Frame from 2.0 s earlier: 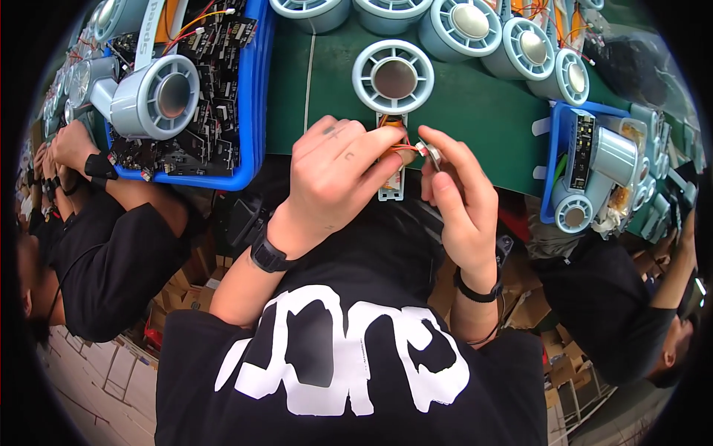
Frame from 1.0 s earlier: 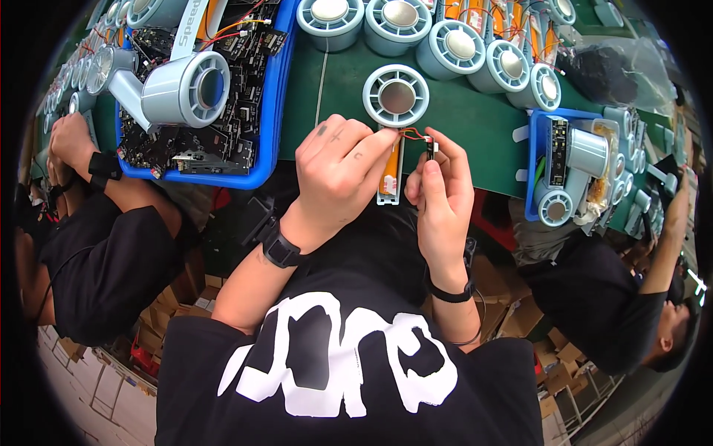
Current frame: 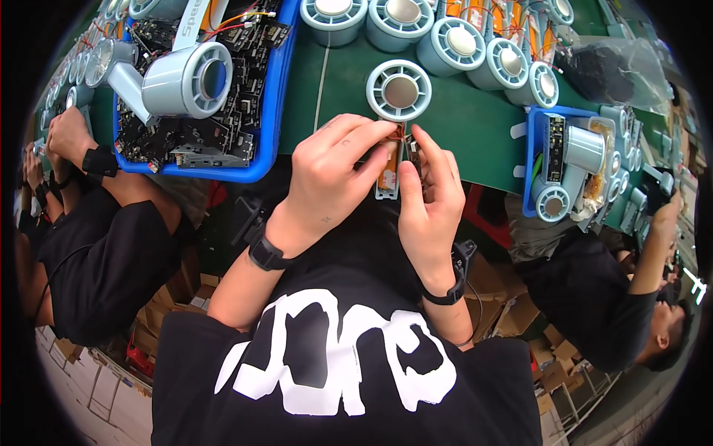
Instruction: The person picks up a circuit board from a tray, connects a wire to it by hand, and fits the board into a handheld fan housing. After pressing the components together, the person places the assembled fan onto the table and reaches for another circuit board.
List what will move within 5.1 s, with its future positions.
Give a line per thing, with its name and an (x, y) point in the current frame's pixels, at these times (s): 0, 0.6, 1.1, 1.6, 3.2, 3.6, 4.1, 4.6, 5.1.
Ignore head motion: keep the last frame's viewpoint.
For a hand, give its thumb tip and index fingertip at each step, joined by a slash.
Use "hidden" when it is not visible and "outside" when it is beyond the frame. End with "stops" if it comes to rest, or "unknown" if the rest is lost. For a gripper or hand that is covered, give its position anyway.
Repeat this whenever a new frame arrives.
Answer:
light blue handheld fan housing: (397, 114) (396, 115) (390, 117) (395, 115) (382, 119) (381, 115) (382, 116) (377, 112) (354, 152)
narrow black circuit board: (412, 156) (410, 165) (415, 166) (418, 161) (413, 152) (404, 147) (409, 149) (402, 139) (405, 149)
left hand: (383, 141)/(389, 127) (376, 143)/(388, 129) (374, 144)/(391, 125) (364, 156)/(385, 131) (356, 156)/(391, 123) (357, 163)/(381, 124) (360, 172)/(388, 132) (376, 153)/(386, 117) (385, 169)/(394, 149)
right hand: (404, 166)/(414, 133) (399, 164)/(410, 127) (405, 166)/(411, 132) (406, 161)/(414, 129) (401, 157)/(420, 127) (398, 145)/(418, 115) (397, 146)/(423, 120) (398, 149)/(422, 120) (382, 184)/(405, 153)

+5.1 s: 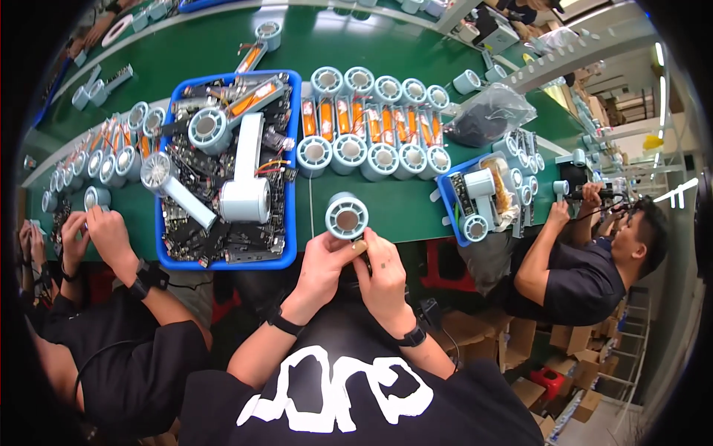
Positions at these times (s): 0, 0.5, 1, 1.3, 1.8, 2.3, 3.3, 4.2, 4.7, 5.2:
light blue handheld fan housing: (348, 229) (374, 209) (359, 26) (382, 34) (410, 42) (474, 66) stops
narrow black circuit board: (369, 228) (374, 232) (367, 37) hidden hidden hidden hidden hidden hidden hidden
light blue handheld fan housing: (262, 43) (262, 43) (262, 43) (262, 43) (326, 16) (379, 246) (377, 214) (382, 215) stops
narrow black circuit board: hidden hidden hidden hidden hidden hidden hidden (311, 237) (335, 256) (333, 247)
light blue Speed FAN housing with loose wires: (246, 181) (246, 181) (246, 181) (246, 181) (246, 181) (236, 175) (260, 145) (218, 164) stops
left hand: (360, 244)/(361, 232) (366, 219)/(367, 202) (359, 276)/(364, 265) (336, 281)/(339, 271) (309, 282)/(303, 267) (252, 205)/(202, 163) (264, 146)/(273, 136) (309, 202)/(308, 197) (337, 237)/(343, 224) (338, 235)/(332, 213)
right hand: (361, 253)/(370, 229) (376, 251)/(375, 240) (370, 41)/(381, 55) (390, 40)/(390, 34) (352, 31)/(330, 14) (395, 239)/(387, 210) (377, 223)/(386, 190) (382, 217)/(385, 181) (368, 229)/(362, 217) (355, 224)/(355, 219)

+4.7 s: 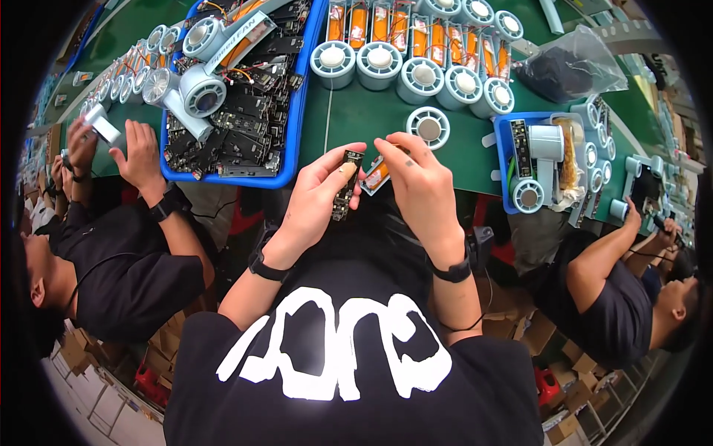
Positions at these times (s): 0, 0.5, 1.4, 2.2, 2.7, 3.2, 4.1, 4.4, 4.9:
light blue handheld fan housing: (412, 140) (414, 142) (414, 144) (418, 139) (404, 132) (396, 139) (380, 119) (407, 136) (404, 124)
narrow black circuit board: (346, 186) (347, 175) (363, 167) hidden hidden hidden hidden (380, 157) (387, 155)
left hand: (352, 164)/(365, 150) (354, 162)/(356, 135) (363, 165)/(378, 146) (376, 163)/(383, 142) (371, 161)/(386, 142) (385, 159)/(403, 145) (389, 160)/(389, 131) (384, 163)/(390, 134) (395, 171)/(397, 136)
right hand: (392, 161)/(385, 145) (378, 153)/(379, 147) (377, 163)/(378, 156) (391, 171)/(377, 150) (395, 163)/(390, 156) (400, 155)/(390, 145) (406, 158)/(402, 144) (398, 174)/(422, 152) (421, 169)/(431, 144)

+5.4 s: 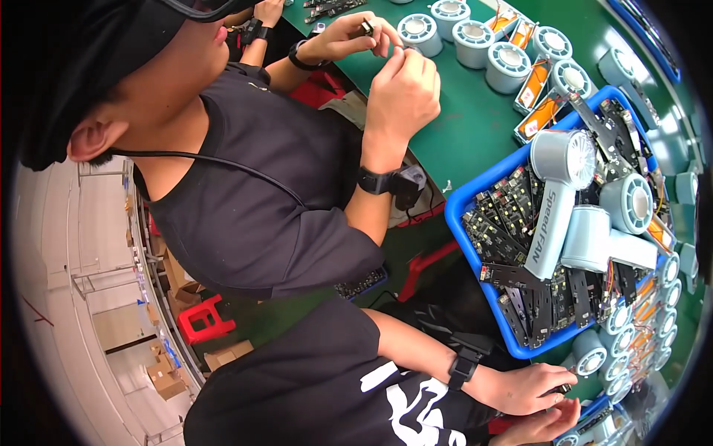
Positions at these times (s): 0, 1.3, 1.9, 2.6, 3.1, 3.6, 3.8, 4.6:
light blue handheld fan housing: (585, 359) (571, 361) (574, 366) stops
narrow black circuit board: (560, 389) (556, 392) (550, 392) (553, 392) (553, 392) (552, 391) (553, 391) (545, 397)
left hand: (555, 400)/(569, 388) (539, 370)/(552, 375) (541, 374)/(551, 382) (543, 375)/(554, 380) (544, 378)/(555, 381) (546, 379)/(560, 385) (544, 380)/(559, 384) (539, 388)/(555, 392)
right hand: (562, 398)/(577, 394) (551, 393)/(569, 379) (547, 393)/(564, 377) (547, 384)/(564, 382) (543, 388)/(564, 385) (541, 394)/(558, 389) (540, 394)/(557, 390) (535, 398)/(552, 397)

